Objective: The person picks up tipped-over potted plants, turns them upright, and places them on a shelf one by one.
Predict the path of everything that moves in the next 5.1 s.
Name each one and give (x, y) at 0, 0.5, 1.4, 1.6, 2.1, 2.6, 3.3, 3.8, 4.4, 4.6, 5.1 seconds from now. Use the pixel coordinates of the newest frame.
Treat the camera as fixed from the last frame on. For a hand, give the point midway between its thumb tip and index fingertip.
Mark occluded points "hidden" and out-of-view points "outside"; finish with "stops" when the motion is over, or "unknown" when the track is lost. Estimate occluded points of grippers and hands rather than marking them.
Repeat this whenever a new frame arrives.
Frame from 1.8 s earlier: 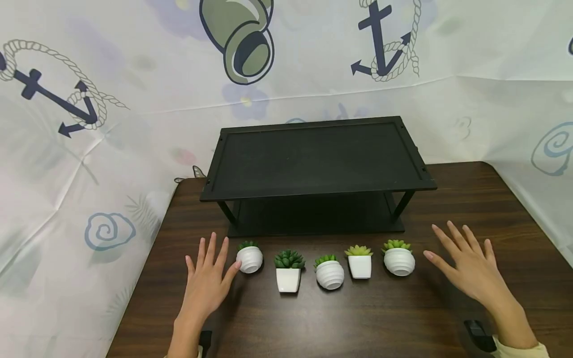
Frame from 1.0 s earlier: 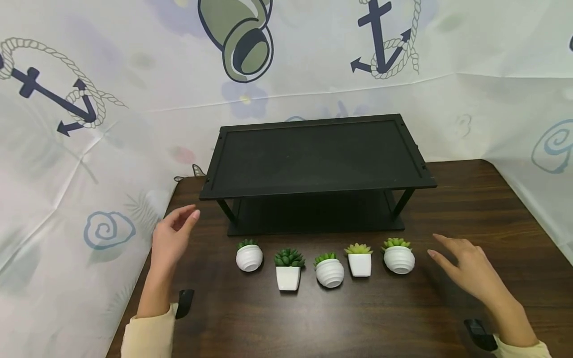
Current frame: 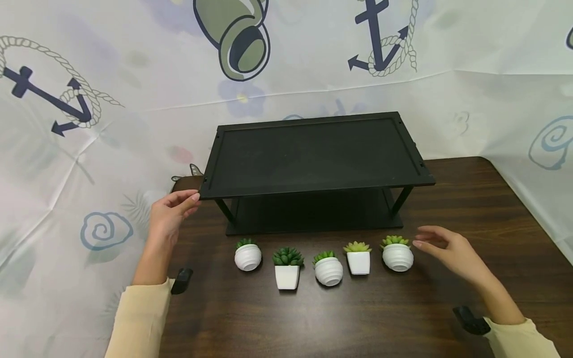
right hand: (409, 236) (401, 245) (394, 250) (392, 250) (388, 250) (389, 245) (389, 245) (390, 249) stops

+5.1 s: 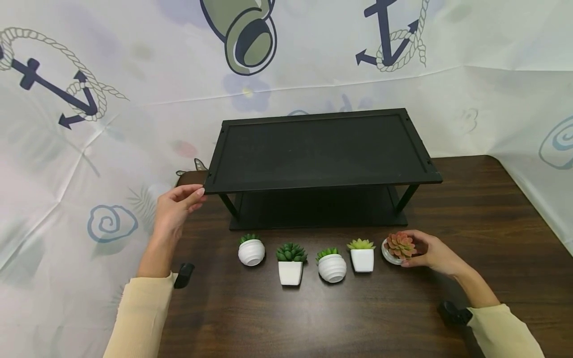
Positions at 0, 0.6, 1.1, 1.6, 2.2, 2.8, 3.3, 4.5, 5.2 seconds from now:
reddish succulent in round white pot: (398, 249) (401, 246) (406, 230) (390, 203) (355, 174) (319, 163) (294, 162) (254, 162) (237, 161)
right hand: (391, 248) (396, 246) (401, 231) (384, 204) (350, 176) (315, 164) (290, 164) (250, 165) (235, 164)

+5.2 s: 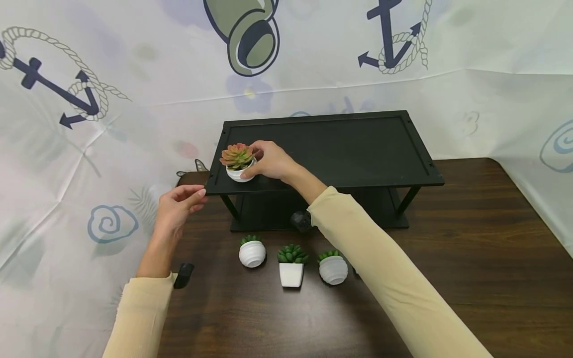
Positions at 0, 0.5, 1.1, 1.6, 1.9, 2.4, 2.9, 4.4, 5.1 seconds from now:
right hand: (237, 164) (228, 165) (240, 158) (265, 159) (283, 165) (304, 171) (323, 177) (364, 227) (370, 249)

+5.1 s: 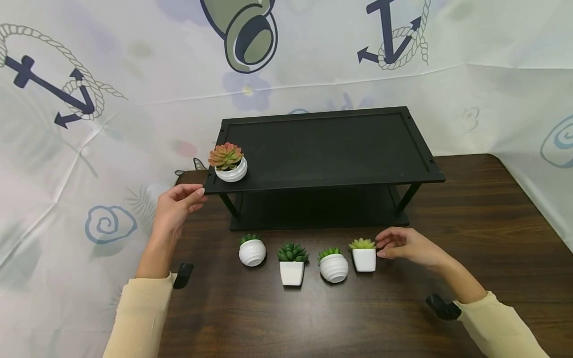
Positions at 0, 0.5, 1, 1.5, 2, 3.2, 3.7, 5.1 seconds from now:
light green succulent in square white pot: (364, 256) (364, 256) (362, 253) (362, 253) (362, 252) (368, 249) (368, 249) (363, 244)

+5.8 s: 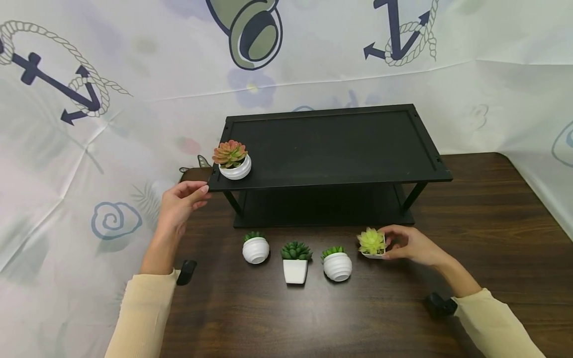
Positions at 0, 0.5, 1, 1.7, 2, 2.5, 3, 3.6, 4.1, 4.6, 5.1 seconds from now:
light green succulent in square white pot: (372, 244) (379, 245) (379, 245) (379, 245) (378, 245) (382, 243) (381, 236) (372, 222) (354, 204) (327, 186) (304, 171)
right hand: (373, 244) (380, 245) (380, 247) (379, 247) (378, 248) (383, 244) (383, 237) (374, 223) (357, 206) (330, 189) (308, 174)

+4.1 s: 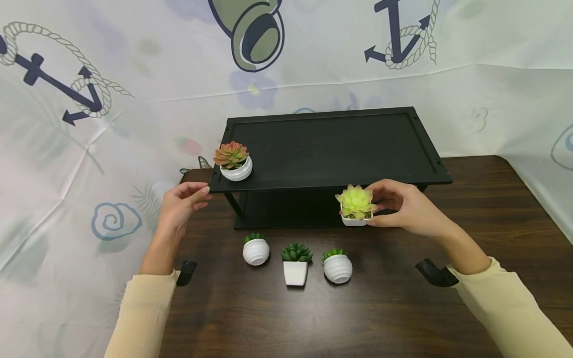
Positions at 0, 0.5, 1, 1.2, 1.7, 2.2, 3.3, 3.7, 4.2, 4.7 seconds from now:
light green succulent in square white pot: (355, 205) (328, 187) (306, 173) (299, 168) (286, 163) (275, 160) stops
right hand: (358, 208) (331, 190) (309, 175) (301, 169) (288, 164) (277, 160) (276, 161) (283, 159) (293, 159) (308, 173)

